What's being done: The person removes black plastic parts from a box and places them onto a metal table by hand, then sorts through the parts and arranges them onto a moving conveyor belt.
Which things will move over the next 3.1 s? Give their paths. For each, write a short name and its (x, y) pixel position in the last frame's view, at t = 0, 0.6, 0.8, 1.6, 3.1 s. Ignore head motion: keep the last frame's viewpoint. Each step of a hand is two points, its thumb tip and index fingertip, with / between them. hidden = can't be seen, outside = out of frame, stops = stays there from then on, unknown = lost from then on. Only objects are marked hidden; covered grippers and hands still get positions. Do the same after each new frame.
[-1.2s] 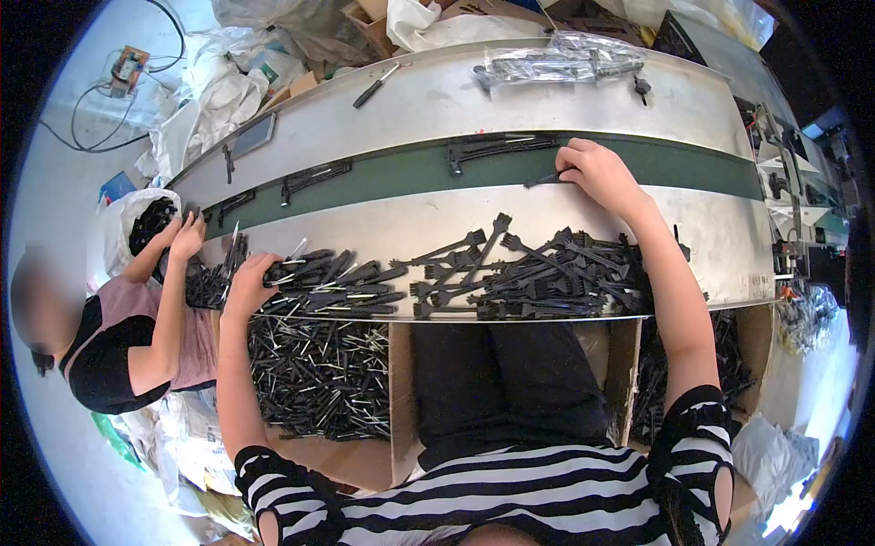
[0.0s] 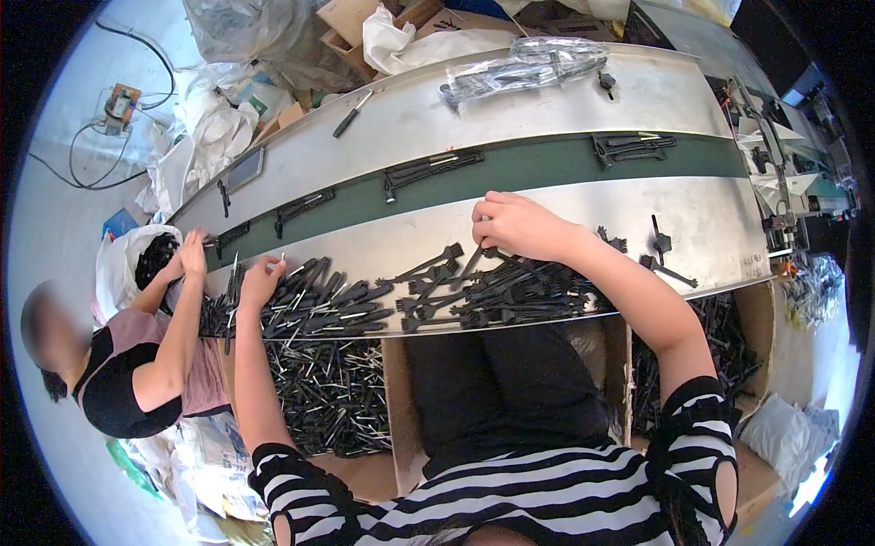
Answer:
black plastic brush: (472, 261) (502, 164) (522, 163) (630, 151) hidden
black plastic brush: hidden hidden hidden (510, 201) (674, 154)
black flat-headed plastic brush: hidden hidden (419, 273) (465, 203) hidden
left hand: (281, 261)/(275, 262) (357, 265)/(353, 249) (413, 285)/(411, 267) (445, 214)/(448, 203) (378, 238)/(373, 227)
right hand: (488, 246)/(487, 240) (537, 171)/(539, 168) (550, 161)/(551, 157) (537, 195)/(530, 186) (536, 181)/(532, 171)

